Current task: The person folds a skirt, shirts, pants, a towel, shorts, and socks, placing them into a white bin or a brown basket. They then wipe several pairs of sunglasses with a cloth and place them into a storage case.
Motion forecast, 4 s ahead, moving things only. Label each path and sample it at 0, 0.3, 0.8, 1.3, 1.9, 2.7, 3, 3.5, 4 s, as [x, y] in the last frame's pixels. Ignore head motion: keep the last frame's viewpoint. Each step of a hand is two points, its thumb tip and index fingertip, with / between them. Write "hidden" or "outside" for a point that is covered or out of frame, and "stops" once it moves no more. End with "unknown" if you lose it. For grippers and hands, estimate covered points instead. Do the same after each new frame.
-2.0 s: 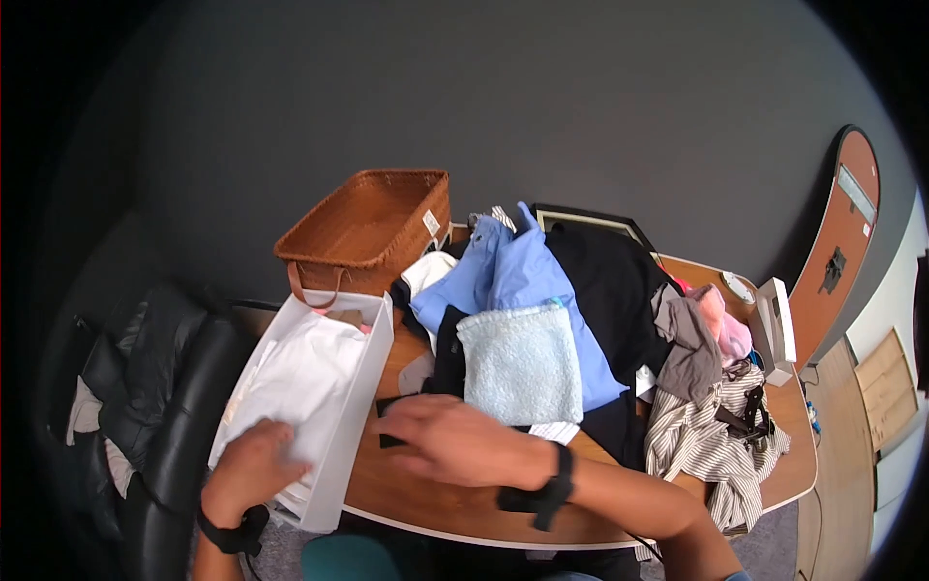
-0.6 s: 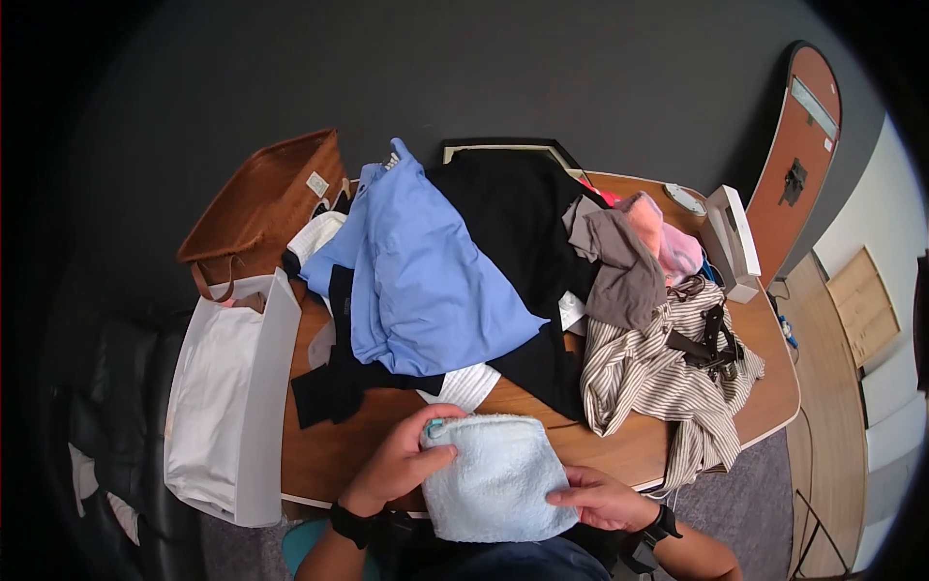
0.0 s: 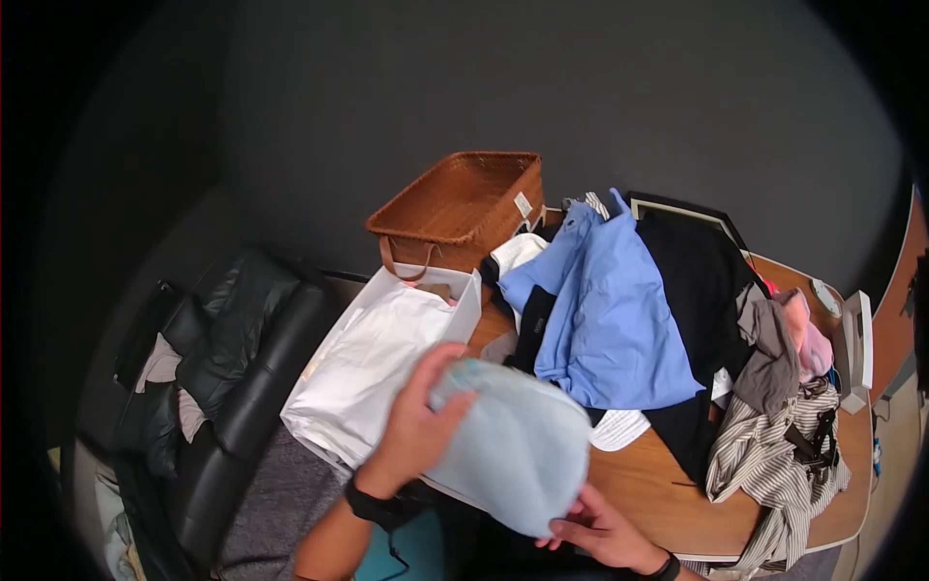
light blue towel: [508, 443] [397, 321] [385, 339] [395, 251] [404, 324] stops
blue button-up shirt: [610, 312] [610, 312] [610, 312] [610, 312] [610, 312] [614, 310] [615, 290] [615, 366] [639, 428]
left hand: [472, 397]/[459, 345] [366, 287]/[361, 262] [348, 332]/[334, 312] [348, 248]/[337, 228] [422, 338]/[420, 310] [531, 351]/[530, 332] [554, 332]/[552, 331] [621, 394]/[625, 371] [631, 392]/[634, 377]
right hand: [555, 526]/[548, 486] [543, 512]/[532, 481] [539, 522]/[526, 495] [541, 520]/[527, 495] [540, 524]/[525, 507] [596, 397]/[588, 363] [645, 380]/[649, 360] [720, 330]/[695, 345] [706, 365]/[689, 347]

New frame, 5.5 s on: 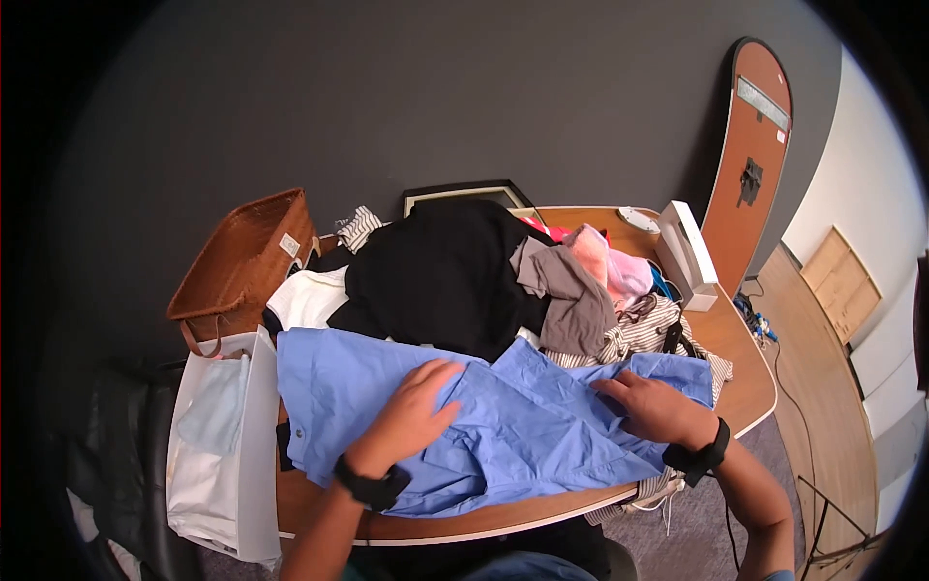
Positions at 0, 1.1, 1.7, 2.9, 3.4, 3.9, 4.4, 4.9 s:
blue button-up shirt: [486, 421] [510, 392] [472, 418] [518, 427] [509, 429] [501, 434] [500, 451] [500, 458]
left hand: [458, 403]/[460, 371] [398, 435]/[390, 404] [282, 407]/[276, 384] [327, 472]/[316, 468] [284, 433]/[308, 463] [267, 423]/[293, 435] [303, 464]/[303, 466] [270, 464]/[273, 450]
right hand: [628, 425]/[602, 389] [650, 311]/[662, 274] [592, 479]/[580, 442] [724, 352]/[732, 328] [655, 285]/[660, 270] [617, 267]/[604, 245] [667, 472]/[658, 451] [676, 477]/[671, 460]

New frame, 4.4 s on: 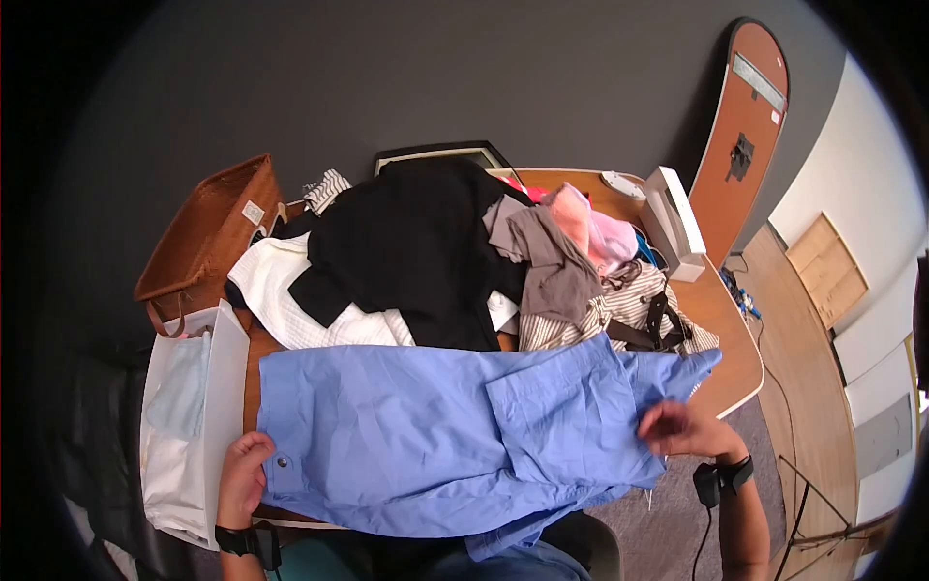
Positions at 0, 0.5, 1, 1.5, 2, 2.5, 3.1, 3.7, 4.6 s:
blue button-up shirt: [472, 428] [469, 438] [490, 450] [467, 459] [456, 325] [461, 325] [464, 321] [433, 310] [438, 308]
left hand: [269, 446]/[269, 448] [235, 448]/[235, 433] [271, 406]/[267, 370] [275, 405]/[269, 391] [245, 311]/[240, 285] [543, 478]/[550, 432] [565, 483]/[558, 430] [366, 306]/[385, 313] [396, 334]/[368, 295]
right hand: [652, 453]/[642, 430] [663, 462]/[659, 443] [688, 371]/[703, 331] [695, 386]/[697, 367] [646, 208]/[647, 172] [602, 404]/[611, 372] [606, 372]/[589, 364] [536, 284]/[523, 271] [617, 243]/[619, 236]

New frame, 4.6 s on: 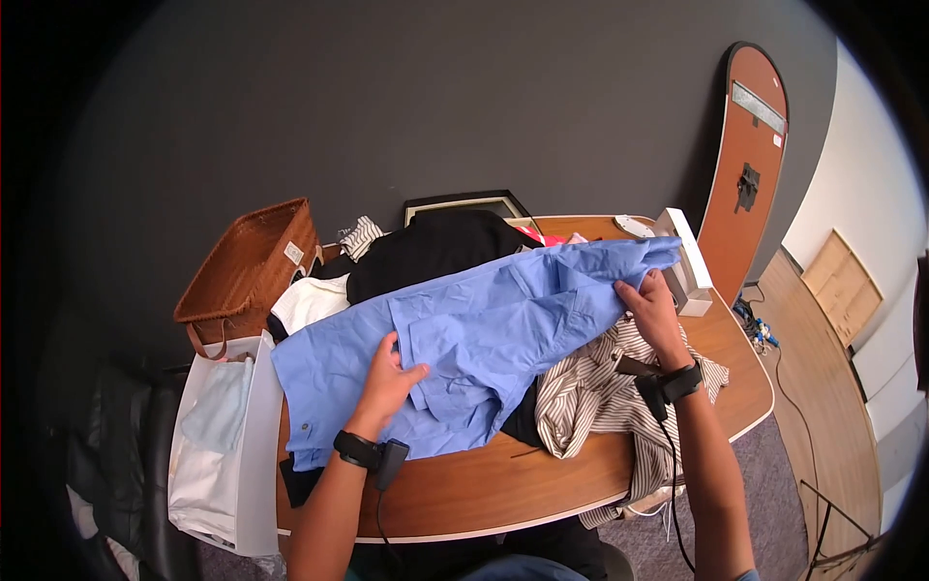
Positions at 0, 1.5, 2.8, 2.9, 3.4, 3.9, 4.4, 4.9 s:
blue button-up shirt: [464, 346] [443, 450] [483, 446] [487, 453] [470, 456] [487, 447] [550, 434] [555, 441]
left hand: [426, 369]/[401, 334] [311, 411]/[338, 409] [393, 425]/[389, 398] [397, 441]/[394, 418] [388, 433]/[366, 412] [435, 418]/[426, 384] [600, 485]/[599, 443] [580, 476]/[593, 442]
right hand: [622, 285]/[625, 278] [509, 468]/[497, 437] [544, 486]/[546, 465] [548, 497]/[548, 477] [524, 484]/[503, 453] [501, 478]/[486, 443] [596, 436]/[582, 430] [587, 428]/[575, 426]

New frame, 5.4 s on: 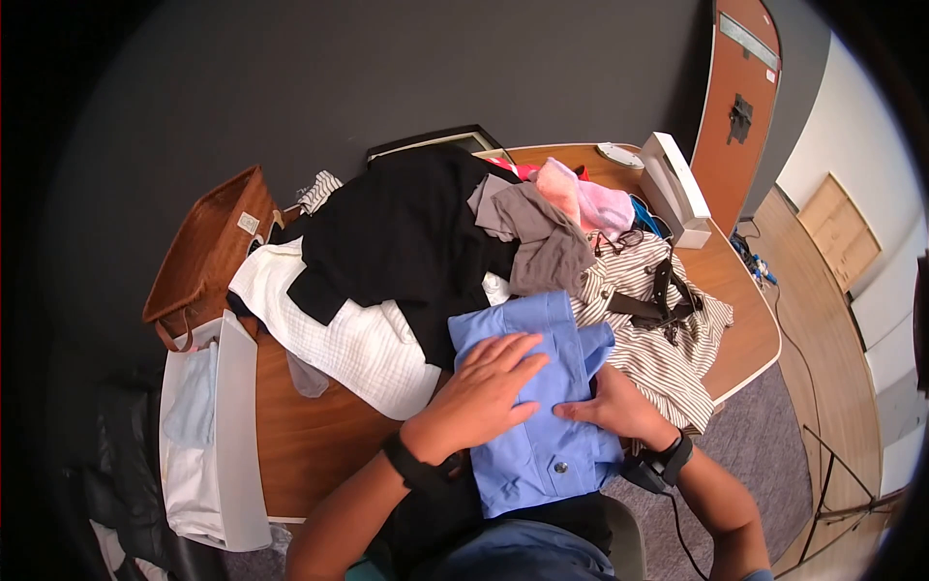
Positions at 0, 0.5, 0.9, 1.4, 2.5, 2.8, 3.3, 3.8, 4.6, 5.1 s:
blue button-up shirt: [540, 399] [537, 402] [530, 400] [385, 394] [190, 469] [199, 466] [182, 476] [174, 467] [195, 451] [189, 455]
left hand: [530, 397]/[543, 358] [534, 399]/[534, 352] [524, 401]/[518, 348] [350, 413]/[370, 363] [181, 481]/[158, 458] [170, 479]/[156, 473] [163, 494]/[153, 491] [176, 493]/[153, 469] [233, 505]/[203, 462] [316, 538]/[293, 495]
right hand: [557, 416]/[562, 359] [571, 384]/[582, 353] [562, 408]/[554, 370] [458, 440]/[453, 380] [409, 474]/[390, 455] [331, 484]/[312, 466] [184, 420]/[197, 420] [186, 406]/[169, 386] [208, 429]/[186, 422] [421, 502]/[384, 460]

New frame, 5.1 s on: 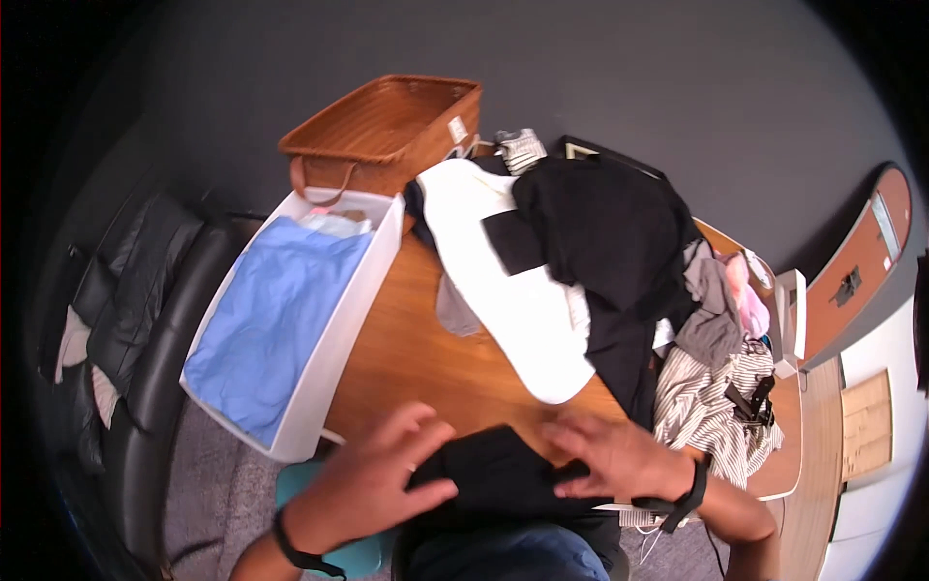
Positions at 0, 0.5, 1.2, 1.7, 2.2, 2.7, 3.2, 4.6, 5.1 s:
black socks: [493, 472] [510, 410] [473, 354] [453, 348] [444, 346] stops
black jacket: [607, 237] [607, 237] [607, 237] [607, 237] [656, 201] [686, 138] [662, 212] [646, 322] [739, 283]
left hand: [452, 494]/[446, 436] [456, 389]/[470, 368] [519, 428]/[519, 407] [510, 419]/[510, 399] [526, 384]/[523, 352] [592, 34]/[553, 7] outside [780, 107]/[765, 130] [714, 279]/[660, 224]
right hand: [561, 486]/[545, 434] [592, 437]/[588, 414] [720, 327]/[730, 309] [637, 320]/[659, 263] [736, 130]/[717, 110] unknown

